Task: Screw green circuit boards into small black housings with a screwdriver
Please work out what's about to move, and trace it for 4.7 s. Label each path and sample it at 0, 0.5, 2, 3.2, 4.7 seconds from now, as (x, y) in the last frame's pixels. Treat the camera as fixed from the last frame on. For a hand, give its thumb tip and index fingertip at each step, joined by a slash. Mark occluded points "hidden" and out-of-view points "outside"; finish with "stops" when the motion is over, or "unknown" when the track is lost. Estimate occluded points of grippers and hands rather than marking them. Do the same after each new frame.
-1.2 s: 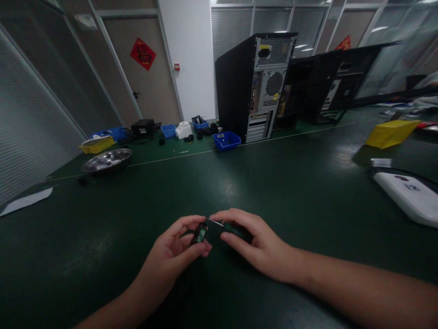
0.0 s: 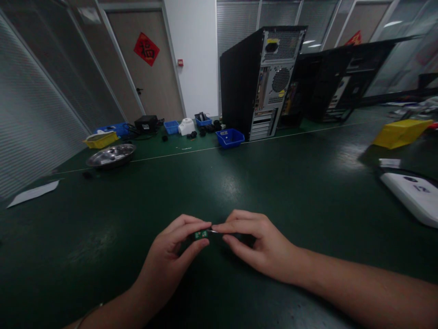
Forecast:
green-handled screwdriver: (231, 235) (232, 236) (231, 238) (226, 246) (226, 237)
left hand: (206, 240)/(214, 228) (206, 240)/(213, 228) (207, 241)/(214, 231) (209, 250)/(218, 225) (204, 240)/(212, 227)
right hand: (227, 241)/(209, 231) (225, 241)/(212, 239) (225, 245)/(214, 246) (222, 254)/(204, 250) (222, 241)/(208, 239)

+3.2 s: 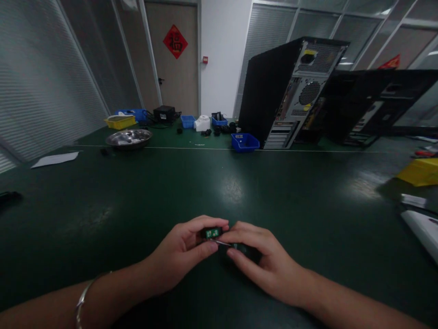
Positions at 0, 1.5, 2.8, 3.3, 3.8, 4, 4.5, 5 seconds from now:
green-handled screwdriver: (236, 247) (236, 238) (237, 233) (238, 234) (239, 236) (237, 240) (240, 239) (243, 222)
small black housing: (211, 233) (206, 230) (133, 220) (101, 242) (96, 242) (143, 240) (216, 257) (217, 232)
small green circuit board: (212, 233) (207, 229) hidden hidden (119, 246) (165, 243) (198, 238) (231, 232)
left hand: (219, 247)/(230, 225) (214, 236)/(223, 226) (151, 220)/(156, 225) (117, 245)/(121, 246) (110, 247)/(112, 253) (166, 249)/(161, 254) (235, 241)/(232, 248) (224, 243)/(228, 227)
right hand: (231, 254)/(215, 246) (231, 241)/(219, 236) (232, 235)/(223, 233) (232, 237)/(223, 235) (234, 238)/(223, 234) (232, 247)/(220, 239) (231, 246)/(227, 240) (232, 229)/(231, 222)

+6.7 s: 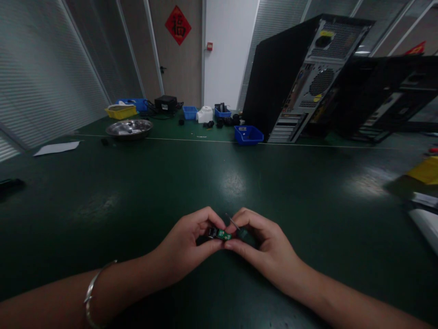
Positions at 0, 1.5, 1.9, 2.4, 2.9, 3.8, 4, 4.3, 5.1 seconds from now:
small black housing: (214, 233) (218, 224) (207, 199) (70, 153) (164, 161) (208, 219) stops
small green circuit board: (223, 235) hidden hidden hidden hidden (209, 218) stops
left hand: (228, 247)/(226, 234) (225, 231)/(225, 220) (211, 200)/(214, 186) (71, 140)/(82, 147) (162, 160)/(168, 155) (213, 226)/(222, 218) (214, 226)/(222, 217) stops
right hand: (225, 242)/(228, 237) (227, 232)/(229, 233) (228, 232)/(227, 233) (227, 234)/(226, 231) (231, 229)/(225, 216) (234, 238)/(220, 226) (233, 237)/(218, 226) (232, 237)/(218, 227) (230, 237)/(219, 230)

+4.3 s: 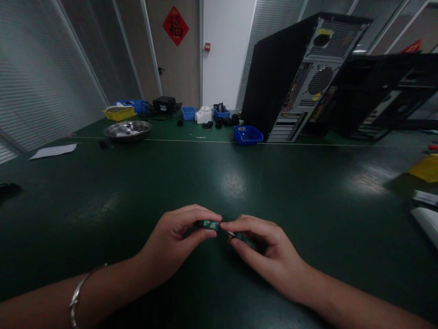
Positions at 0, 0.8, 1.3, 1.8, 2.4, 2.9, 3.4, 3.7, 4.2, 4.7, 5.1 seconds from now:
left hand: (216, 231)/(224, 222) (217, 232)/(225, 223) (218, 233)/(223, 222) (218, 231)/(224, 216) (214, 222)/(222, 211) (210, 225)/(214, 220) (209, 228)/(216, 225) (210, 228)/(217, 225) (210, 228)/(216, 225) (213, 227)/(216, 221) (213, 228)/(214, 220)

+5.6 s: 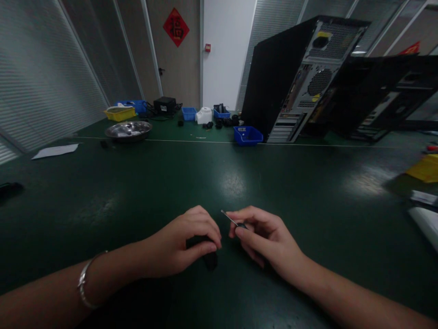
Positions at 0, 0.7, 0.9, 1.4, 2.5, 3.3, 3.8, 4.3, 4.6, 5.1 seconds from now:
green-handled screwdriver: (240, 226) (238, 238) (237, 243) (244, 231) (248, 230) (246, 231) (246, 231) (240, 239) (239, 240) (240, 231)
small black housing: (208, 256) (206, 257) (212, 243) (215, 224) (220, 230) (223, 233) (195, 188) (88, 159) (90, 158) (184, 186)
small green circuit board: (219, 231) (225, 249) (224, 250) (226, 232) (225, 233) (226, 235) hidden hidden hidden hidden
left hand: (215, 248)/(227, 252) (216, 276)/(214, 255) (215, 262)/(216, 244) (220, 244)/(217, 217) (228, 246)/(223, 229) (231, 251)/(225, 233) (198, 185)/(193, 173) (94, 147)/(95, 142) (91, 146)/(90, 144) (184, 179)/(192, 177)
right hand: (234, 229)/(225, 218) (234, 250)/(221, 242) (233, 252)/(223, 250) (232, 237)/(227, 234) (224, 233)/(229, 238) (224, 233)/(229, 236) (228, 234)/(229, 234) (223, 245)/(222, 246) (222, 248)/(221, 247) (233, 232)/(228, 218)

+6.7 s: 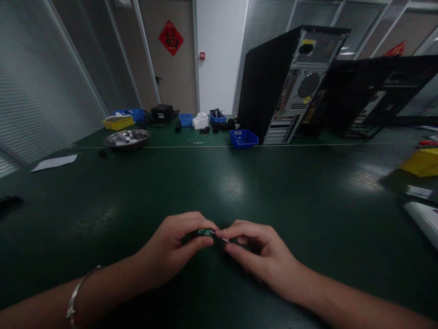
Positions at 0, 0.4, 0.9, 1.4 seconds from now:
small green circuit board: (205, 232) (205, 232) (203, 227) (212, 224)
left hand: (214, 238)/(223, 237) (214, 238)/(223, 237) (213, 237)/(225, 227) (213, 229)/(218, 216)

